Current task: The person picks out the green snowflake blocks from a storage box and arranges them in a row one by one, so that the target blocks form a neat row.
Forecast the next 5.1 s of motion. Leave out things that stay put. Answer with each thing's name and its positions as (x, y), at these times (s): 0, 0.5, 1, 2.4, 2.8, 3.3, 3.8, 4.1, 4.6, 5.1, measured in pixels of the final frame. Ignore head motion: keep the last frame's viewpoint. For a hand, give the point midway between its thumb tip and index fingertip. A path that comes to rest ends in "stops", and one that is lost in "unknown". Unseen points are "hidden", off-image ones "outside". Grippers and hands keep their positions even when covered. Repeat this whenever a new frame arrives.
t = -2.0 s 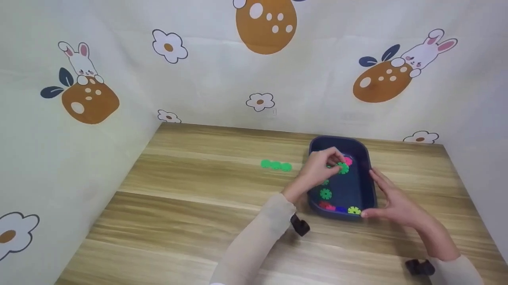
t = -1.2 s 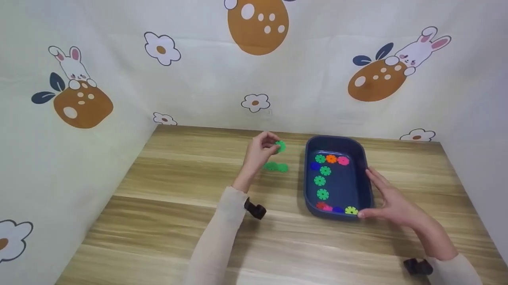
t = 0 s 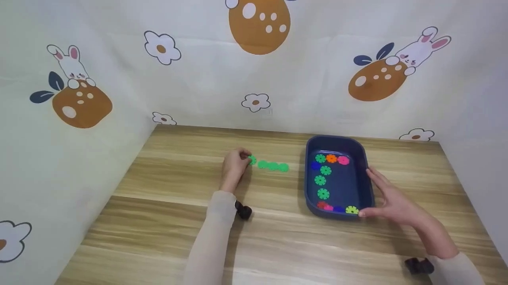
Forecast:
green snowflake block: (325, 170) (325, 170) (325, 170) (325, 170) (325, 170) (332, 178) (338, 185) (339, 185) (343, 190) (350, 189)
left hand: (248, 160) (249, 161) (251, 154) (300, 149) (321, 155) (328, 160) (333, 177) (334, 184) (338, 189) (347, 187)

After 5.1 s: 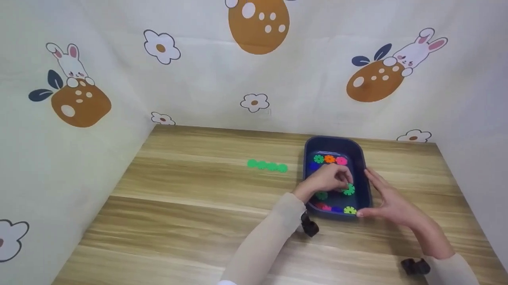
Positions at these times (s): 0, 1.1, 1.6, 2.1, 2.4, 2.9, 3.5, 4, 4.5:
green snowflake block: (348, 189) (332, 163) (302, 149) (271, 146) (261, 148) (247, 152) (242, 160) (242, 162) hidden
left hand: (346, 187) (328, 163) (299, 149) (268, 146) (257, 148) (242, 151) (238, 158) (236, 155) (259, 148)

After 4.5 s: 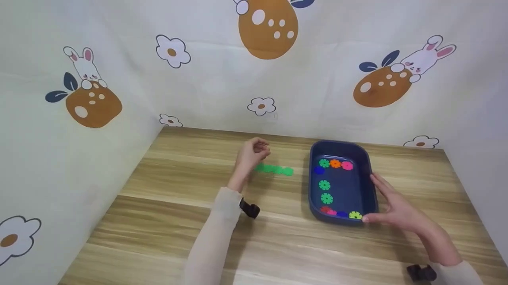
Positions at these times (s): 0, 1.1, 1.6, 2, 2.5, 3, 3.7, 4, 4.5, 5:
green snowflake block: (325, 185) (325, 185) (331, 188) (337, 189) (343, 192) (344, 195) (346, 194) (348, 194) (355, 187) (336, 169)
left hand: (266, 151) (335, 167) (344, 174) (341, 179) (336, 189) (336, 196) (341, 194) (345, 193) (351, 186) (331, 168)

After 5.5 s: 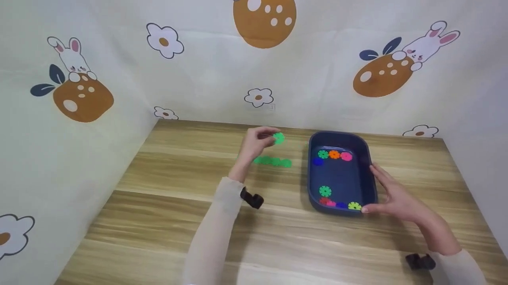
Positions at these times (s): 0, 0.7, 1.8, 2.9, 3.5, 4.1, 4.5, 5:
green snowflake block: (279, 138) (236, 147) (237, 156) stops
green snowflake block: (325, 191) (325, 191) (325, 191) (325, 191) (325, 191) (325, 191) (333, 191) (342, 191)
left hand: (274, 138) (231, 146) (229, 154) (282, 148) (313, 165) (345, 181) (349, 184) (347, 185)

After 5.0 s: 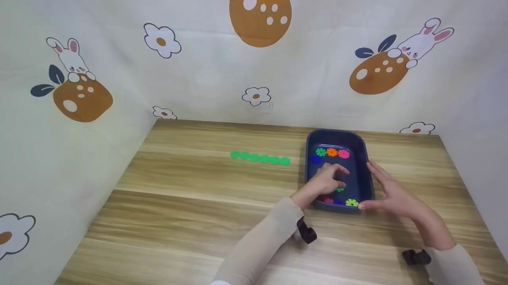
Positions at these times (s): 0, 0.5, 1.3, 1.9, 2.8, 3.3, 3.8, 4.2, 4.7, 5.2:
green snowflake block: (339, 188) (343, 192) (348, 195) (352, 186) (321, 158) (286, 144) (248, 142) (229, 145) (224, 154) (225, 154)
left hand: (344, 182) (340, 194) (343, 194) (349, 184) (316, 157) (281, 144) (243, 141) (223, 145) (218, 154) (220, 154)

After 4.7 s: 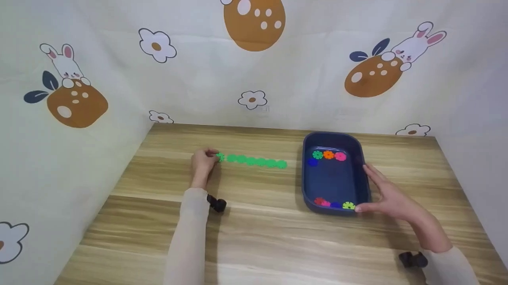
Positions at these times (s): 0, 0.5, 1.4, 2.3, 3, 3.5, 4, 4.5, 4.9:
green snowflake block: (317, 155) (317, 155) (317, 155) (317, 155) (329, 159) (334, 172) (337, 172) (343, 167) (342, 160)
left hand: (215, 158) (216, 158) (263, 129) (324, 142) (324, 160) (326, 172) (331, 171) (337, 165) (337, 158)

